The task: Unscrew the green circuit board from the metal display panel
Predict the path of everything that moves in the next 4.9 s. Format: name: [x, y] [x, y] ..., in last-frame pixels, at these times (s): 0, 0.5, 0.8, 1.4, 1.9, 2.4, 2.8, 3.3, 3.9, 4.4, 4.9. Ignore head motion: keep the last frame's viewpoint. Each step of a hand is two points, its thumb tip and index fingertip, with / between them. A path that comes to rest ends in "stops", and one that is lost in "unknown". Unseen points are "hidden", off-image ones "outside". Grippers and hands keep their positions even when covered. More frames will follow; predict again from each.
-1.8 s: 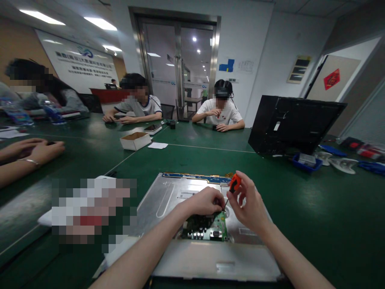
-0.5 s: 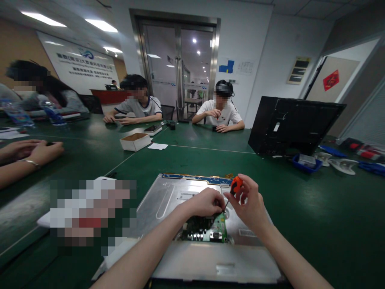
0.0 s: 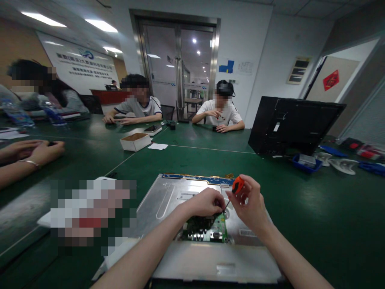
right hand: [231, 191]/[236, 177] [232, 191]/[236, 176] [230, 191]/[234, 176] [230, 190]/[232, 173] [232, 189]/[234, 174] [233, 188]/[236, 175] stops

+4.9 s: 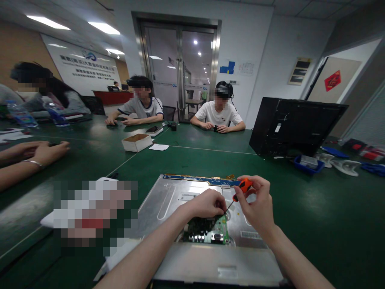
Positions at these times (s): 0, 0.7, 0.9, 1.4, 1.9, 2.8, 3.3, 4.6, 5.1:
orange and black screwdriver: [239, 192] [239, 191] [237, 189] [240, 191] [237, 188] [239, 191] [238, 189] [230, 187] [230, 191]
right hand: [236, 187]/[244, 181] [234, 186]/[243, 178] [237, 185]/[240, 177] [236, 186]/[244, 178] [235, 186]/[242, 176] [236, 186]/[242, 178] [236, 186]/[242, 177] [228, 181]/[231, 184] [227, 185]/[227, 185]

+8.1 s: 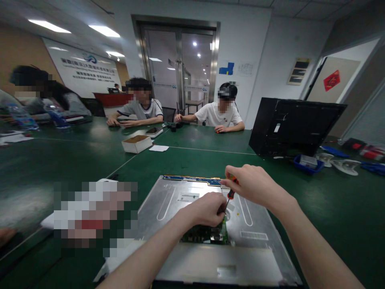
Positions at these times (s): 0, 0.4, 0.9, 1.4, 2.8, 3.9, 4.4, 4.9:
right hand: [224, 181]/[230, 181] [223, 185]/[227, 179] [226, 188]/[225, 180] [226, 185]/[227, 179] [226, 187]/[228, 182] [229, 186]/[225, 180] [229, 189]/[223, 182] [228, 186]/[227, 182]

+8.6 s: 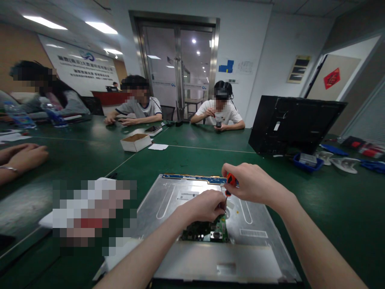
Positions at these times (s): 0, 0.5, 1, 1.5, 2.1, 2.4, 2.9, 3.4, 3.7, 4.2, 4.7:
orange and black screwdriver: [229, 188] [229, 188] [228, 189] [229, 190] [230, 188] [230, 189] [228, 190] [229, 190] [229, 190] [238, 182] [238, 181]
left hand: [217, 213]/[221, 216] [218, 212]/[220, 216] [218, 212]/[221, 216] [218, 212]/[221, 216] [214, 211]/[219, 217] [214, 212]/[220, 217] [218, 212]/[221, 215] [218, 212]/[220, 216] [217, 213]/[220, 217] [211, 197]/[218, 196] [196, 189]/[195, 192]
right hand: [229, 185]/[225, 180] [228, 187]/[225, 182] [230, 188]/[223, 184] [230, 188]/[224, 183] [228, 186]/[225, 180] [228, 189]/[224, 182] [232, 190]/[222, 182] [232, 189]/[224, 184] [231, 187]/[224, 182] [239, 180]/[236, 176] [240, 179]/[237, 175]

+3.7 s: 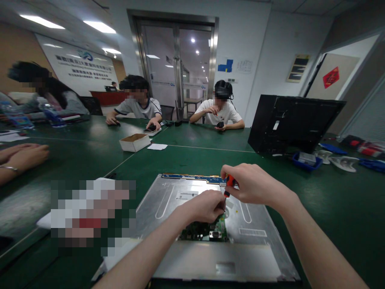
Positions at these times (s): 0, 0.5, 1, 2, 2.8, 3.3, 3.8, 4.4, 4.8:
orange and black screwdriver: [228, 189] [237, 181] [238, 180] [244, 177] [252, 193] [252, 194] [251, 195] [256, 189] [255, 193]
left hand: [216, 212]/[220, 216] [210, 197]/[217, 196] [195, 189]/[195, 191] [219, 227]/[225, 229] [222, 232]/[228, 233] [220, 230]/[223, 231] [225, 238]/[226, 242] [225, 237]/[223, 243] [223, 240]/[224, 241]
right hand: [230, 186]/[224, 182] [238, 180]/[235, 175] [239, 178]/[236, 174] [245, 176]/[242, 172] [254, 178]/[256, 184] [255, 177]/[258, 184] [253, 178]/[257, 186] [261, 175]/[262, 181] [260, 178]/[257, 183]

